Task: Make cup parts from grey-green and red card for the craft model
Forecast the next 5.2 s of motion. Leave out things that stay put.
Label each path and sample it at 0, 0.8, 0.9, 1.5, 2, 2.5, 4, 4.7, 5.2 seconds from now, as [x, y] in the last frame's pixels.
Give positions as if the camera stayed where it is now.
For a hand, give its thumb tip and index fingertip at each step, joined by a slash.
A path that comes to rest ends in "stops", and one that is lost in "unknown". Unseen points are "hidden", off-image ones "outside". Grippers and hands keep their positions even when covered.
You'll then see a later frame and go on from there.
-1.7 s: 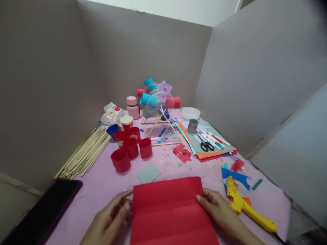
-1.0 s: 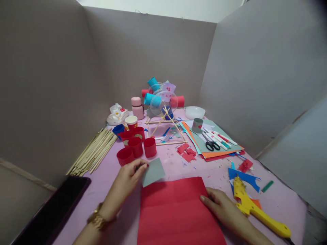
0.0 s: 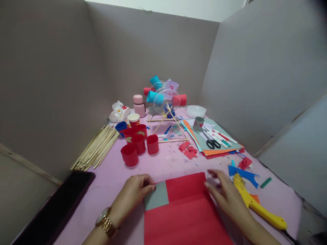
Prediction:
red card sheet: [183, 211] [180, 219] [180, 220] [180, 218] [180, 219] [181, 219] [183, 221] [184, 220] [176, 209]
grey-green card square: [156, 195] [164, 192] [164, 191] [163, 192] [162, 192] [162, 194] [160, 195] [159, 196] [147, 189]
left hand: [154, 186]/[154, 190] [164, 197]/[165, 195] [163, 194]/[164, 196] [163, 194]/[164, 198] [162, 196]/[165, 194] [160, 192]/[165, 192] [159, 193]/[167, 196] [161, 198]/[167, 198] [150, 195]/[154, 193]
right hand: [204, 183]/[203, 176] [168, 187]/[170, 192] [169, 187]/[170, 191] [170, 184]/[169, 192] [169, 184]/[170, 193] [168, 185]/[170, 194] [166, 186]/[165, 193] [164, 186]/[164, 194] [193, 166]/[195, 154]

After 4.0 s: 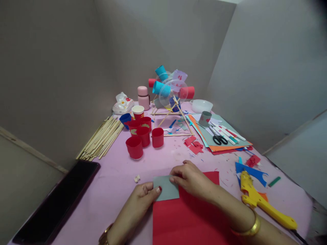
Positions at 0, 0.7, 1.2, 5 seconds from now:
red card sheet: [189, 214] [190, 214] [182, 203] [172, 195]
grey-green card square: [166, 188] [165, 188] [153, 181] [202, 229]
left hand: [166, 186]/[173, 189] [168, 191]/[173, 191] [156, 187]/[159, 185] unknown
right hand: [171, 179]/[170, 186] [169, 179]/[169, 187] [201, 160]/[202, 148] [213, 235]/[205, 237]

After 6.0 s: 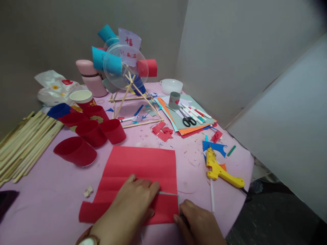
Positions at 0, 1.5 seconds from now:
grey-green card square: [169, 195] [185, 138]
left hand: [161, 207]/[164, 191] [156, 224]/[166, 209]
right hand: [177, 214]/[179, 222] [204, 152]/[199, 149]

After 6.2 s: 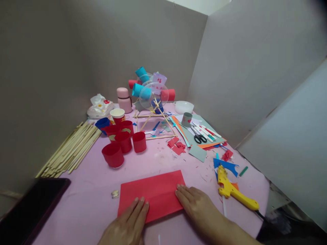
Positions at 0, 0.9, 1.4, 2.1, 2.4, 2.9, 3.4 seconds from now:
red card sheet: [152, 196] [154, 186] [157, 219] [157, 217] [160, 216] [155, 219] [158, 221]
left hand: [130, 233]/[148, 209] [133, 188]/[134, 188] unknown
right hand: [186, 204]/[173, 194] [176, 181]/[175, 175] [195, 219]/[181, 216] [193, 220]/[184, 224] [193, 220]/[185, 224] outside/[155, 206] outside/[174, 211]

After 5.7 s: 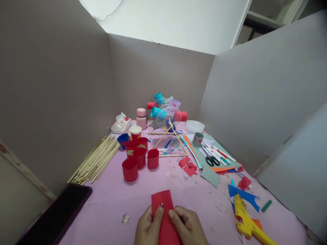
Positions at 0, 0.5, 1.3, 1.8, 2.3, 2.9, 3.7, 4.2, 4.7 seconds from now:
red card sheet: [166, 223] [163, 236] outside [169, 221] outside outside stops
red card cup ring: [130, 169] [130, 169] [130, 169] [130, 169] [130, 169] [130, 169] [130, 169] [158, 242] outside
left hand: [164, 205]/[166, 212] [164, 197]/[166, 202] [155, 182]/[158, 186] [169, 200]/[169, 211] outside/[151, 215] outside/[175, 233] [133, 179]/[111, 162] [159, 242]/[143, 193] outside/[155, 209]
right hand: [170, 208]/[176, 225] [163, 215]/[170, 232] unknown

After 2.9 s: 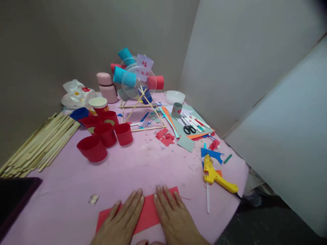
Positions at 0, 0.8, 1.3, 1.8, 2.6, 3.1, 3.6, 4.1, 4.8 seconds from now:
red card sheet: [146, 213] [146, 214] [146, 214] [148, 213] [150, 213] [151, 213] [151, 212] [151, 209] [151, 209]
red card cup ring: [92, 149] [92, 149] [123, 216] [131, 219] [132, 215] [132, 215] [132, 215] [132, 215] [136, 217]
left hand: [143, 236]/[145, 201] [87, 163]/[45, 148] [122, 219]/[96, 179] [135, 226]/[120, 188] [121, 234]/[115, 197] unknown

